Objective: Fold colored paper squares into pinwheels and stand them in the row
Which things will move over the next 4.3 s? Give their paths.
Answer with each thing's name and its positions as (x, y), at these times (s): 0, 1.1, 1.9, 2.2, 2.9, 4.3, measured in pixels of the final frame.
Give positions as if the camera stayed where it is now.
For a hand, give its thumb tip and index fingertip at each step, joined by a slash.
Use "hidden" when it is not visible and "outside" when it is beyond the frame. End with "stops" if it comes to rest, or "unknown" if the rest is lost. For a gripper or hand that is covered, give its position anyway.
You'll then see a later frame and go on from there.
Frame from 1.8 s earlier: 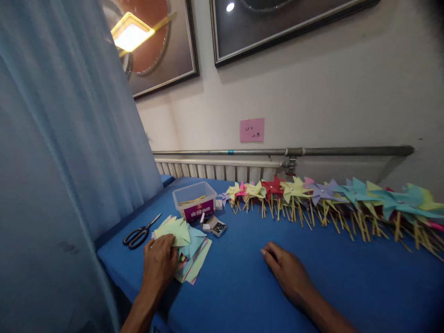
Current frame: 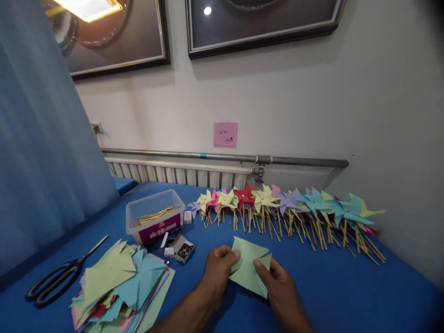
left hand: (243, 250)/(237, 257) (250, 262)/(247, 266) (252, 264)/(251, 261) stops

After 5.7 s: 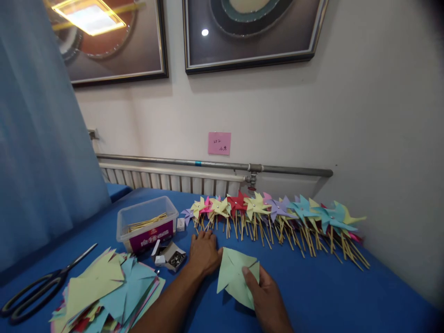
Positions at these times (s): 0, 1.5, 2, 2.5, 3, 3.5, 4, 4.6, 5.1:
left hand: (223, 244)/(217, 237) (221, 244)/(226, 260) (236, 268)/(238, 268) (236, 268)/(235, 269) stops
right hand: (242, 262)/(237, 259) (244, 262)/(237, 257) (239, 267)/(233, 264) (239, 268)/(232, 265) (237, 270)/(234, 276) (237, 270)/(232, 276) (237, 270)/(233, 276) (236, 270)/(233, 278) (236, 271)/(234, 280)

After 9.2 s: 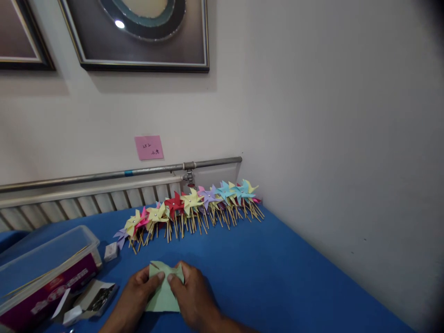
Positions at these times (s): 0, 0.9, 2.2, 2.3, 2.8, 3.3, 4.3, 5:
light green slit paper square: (166, 285) (164, 286) (165, 287) (165, 287) (165, 287) (165, 287) (171, 276) (169, 277)
left hand: (170, 274)/(167, 276) (173, 276)/(166, 279) (172, 277)/(166, 279) (173, 277)/(166, 280) (173, 279)/(166, 281) (169, 272)/(165, 279) (169, 268)/(173, 267) (170, 268)/(172, 263)
right hand: (171, 276)/(171, 285) (171, 277)/(171, 284) (171, 277)/(170, 283) (171, 277)/(170, 284) (171, 276)/(170, 284) (171, 277)/(170, 285) (172, 266)/(170, 262) (173, 263)/(172, 265)

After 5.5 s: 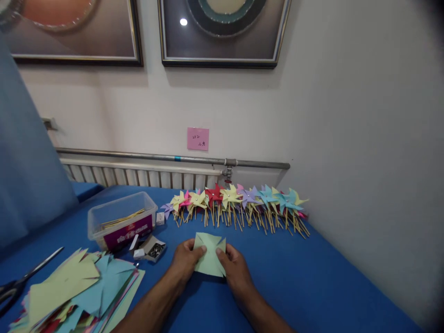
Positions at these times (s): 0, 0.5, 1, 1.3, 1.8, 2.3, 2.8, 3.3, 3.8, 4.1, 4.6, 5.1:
left hand: (210, 246)/(209, 244) (212, 246)/(210, 245) (213, 248)/(212, 244) (213, 248)/(210, 246) (208, 245)/(204, 248) (207, 244)/(204, 247) (206, 252)/(210, 257) (206, 251)/(210, 257) (207, 253)/(209, 254) (210, 246)/(203, 256) stops
right hand: (215, 246)/(213, 251) (214, 247)/(210, 245) (217, 247)/(211, 241) (215, 248)/(209, 245) (213, 247)/(211, 246) (215, 247)/(211, 247) (219, 241)/(212, 250) (214, 247)/(211, 247) (215, 249)/(214, 244) (213, 250)/(213, 243) (211, 252)/(208, 246) (211, 251)/(208, 247)

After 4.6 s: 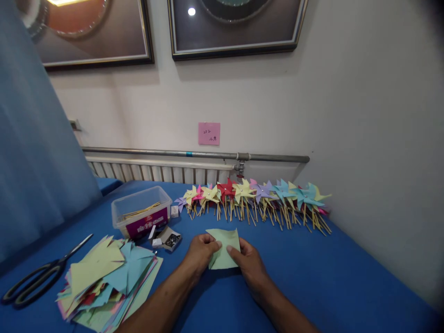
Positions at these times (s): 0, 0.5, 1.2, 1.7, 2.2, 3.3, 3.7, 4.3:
left hand: (225, 241)/(216, 246) (225, 241)/(216, 247) (227, 243)/(218, 247) (225, 243)/(217, 248) (225, 247)/(218, 251) (224, 251)/(219, 254) (226, 249)/(218, 252) (227, 244)/(219, 250)
right hand: (226, 244)/(223, 239) (226, 243)/(222, 240) (226, 243)/(222, 240) (232, 237)/(226, 238) (235, 234)/(231, 243) (227, 244)/(230, 244) stops

